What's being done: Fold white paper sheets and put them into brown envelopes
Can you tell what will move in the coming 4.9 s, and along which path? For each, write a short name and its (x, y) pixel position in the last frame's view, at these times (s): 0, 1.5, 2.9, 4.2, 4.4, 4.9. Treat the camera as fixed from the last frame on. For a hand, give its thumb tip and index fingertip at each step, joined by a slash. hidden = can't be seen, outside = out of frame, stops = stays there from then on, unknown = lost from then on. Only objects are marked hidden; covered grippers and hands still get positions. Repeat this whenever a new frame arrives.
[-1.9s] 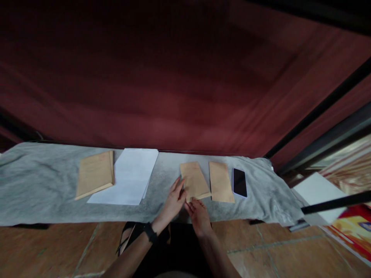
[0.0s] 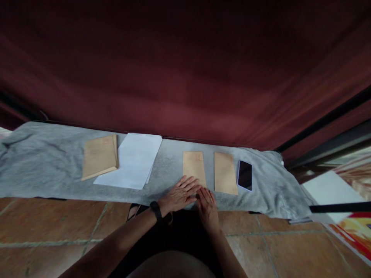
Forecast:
brown envelope: (194, 171) (194, 171) (226, 172) stops
white paper sheet: (134, 161) (134, 161) (134, 161) (134, 159) (134, 158) (146, 170)
left hand: (195, 199)/(201, 188) (187, 190)/(187, 175) (176, 194)/(177, 191) unknown
right hand: (200, 202)/(197, 190) (200, 201)/(197, 189) (228, 189)/(226, 192) (210, 198)/(209, 197) (210, 199)/(209, 197) (198, 194)/(196, 191)

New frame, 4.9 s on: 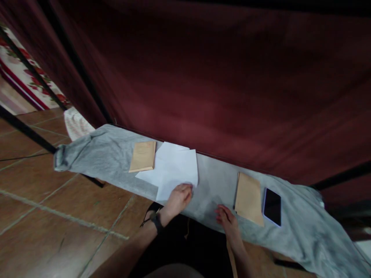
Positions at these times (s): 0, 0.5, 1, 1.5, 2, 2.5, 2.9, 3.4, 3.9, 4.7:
white paper sheet: (179, 174) (203, 188) (205, 183) stops
left hand: (189, 194)/(192, 195) (208, 213)/(209, 203) (205, 201)/(208, 190) (208, 202)/(213, 190) (199, 193)/(202, 181) (193, 189)/(192, 177) (205, 182)/(205, 172) (201, 171)/(198, 163) (202, 168)/(201, 160) (202, 166)/(201, 159)
right hand: (222, 210)/(218, 207) (222, 210)/(222, 202) (223, 205)/(223, 197) (214, 196)/(216, 187) (204, 196)/(208, 185) (215, 199)/(223, 189) (212, 183)/(215, 175) (211, 175)/(215, 168) (218, 172)/(222, 167) (214, 168)/(217, 163)

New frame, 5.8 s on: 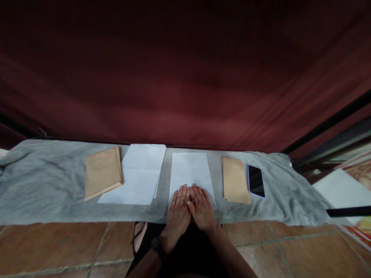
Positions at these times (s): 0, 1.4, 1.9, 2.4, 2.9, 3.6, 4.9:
left hand: (185, 205)/(189, 189) (173, 202)/(169, 189) (189, 199)/(190, 185) (189, 191)/(190, 179) (187, 189)/(184, 177) (182, 188)/(178, 176) (176, 187)/(170, 177)
right hand: (189, 202)/(190, 189) (207, 204)/(211, 191) (196, 199)/(197, 185) (193, 191)/(193, 180) (195, 190)/(195, 179) (200, 189)/(202, 178) (207, 189)/(210, 179)

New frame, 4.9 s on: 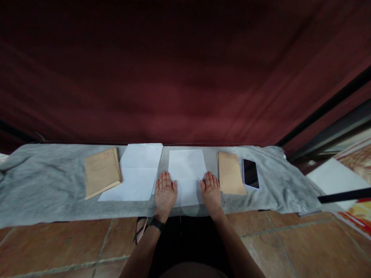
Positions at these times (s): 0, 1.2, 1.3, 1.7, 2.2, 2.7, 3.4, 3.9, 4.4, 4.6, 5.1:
left hand: (173, 183)/(167, 173) (188, 177)/(189, 167) (187, 176)/(188, 167) (184, 175)/(181, 166) (181, 174)/(177, 166) (180, 174)/(174, 165) (178, 174)/(172, 166) (179, 174)/(171, 166) stops
right hand: (203, 183)/(206, 174) (190, 175)/(190, 167) (190, 175)/(191, 167) (192, 174)/(194, 165) (196, 172)/(198, 165) (197, 172)/(201, 165) (199, 173)/(202, 165) stops

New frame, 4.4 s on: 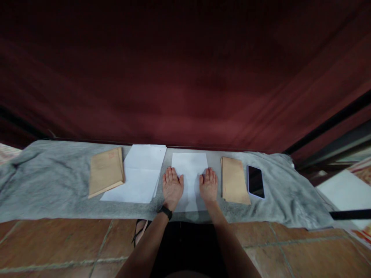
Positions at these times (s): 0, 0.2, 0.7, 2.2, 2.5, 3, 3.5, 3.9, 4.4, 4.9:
left hand: (181, 177)/(173, 169) (180, 177)/(172, 169) (179, 176)/(172, 169) (187, 171)/(183, 163) (186, 170)/(180, 163) (183, 170)/(176, 163) (181, 170)/(174, 163) (181, 170)/(174, 163) (183, 169)/(178, 161) (189, 166)/(190, 158)
right hand: (202, 177)/(208, 170) (202, 177)/(208, 170) (203, 177)/(208, 170) (196, 170)/(197, 163) (198, 170)/(200, 163) (200, 169)/(203, 163) (202, 169)/(204, 163) (203, 169)/(205, 163) (200, 169)/(202, 162) (192, 164)/(191, 159)

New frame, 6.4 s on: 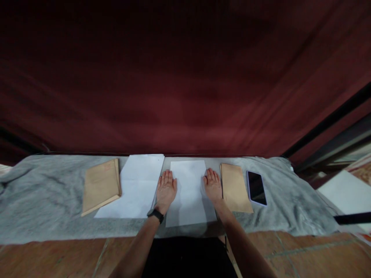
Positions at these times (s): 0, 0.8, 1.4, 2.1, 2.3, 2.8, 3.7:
left hand: (174, 181)/(171, 173) (176, 226)/(183, 211) (172, 226)/(184, 214) (169, 190)/(168, 187) (170, 184)/(162, 174) (169, 198)/(168, 185) (182, 217)/(184, 201)
right hand: (206, 178)/(208, 171) (203, 216)/(203, 201) (203, 224)/(202, 208) (208, 196)/(206, 196) (204, 188)/(203, 192) (209, 194)/(208, 193) (190, 216)/(190, 202)

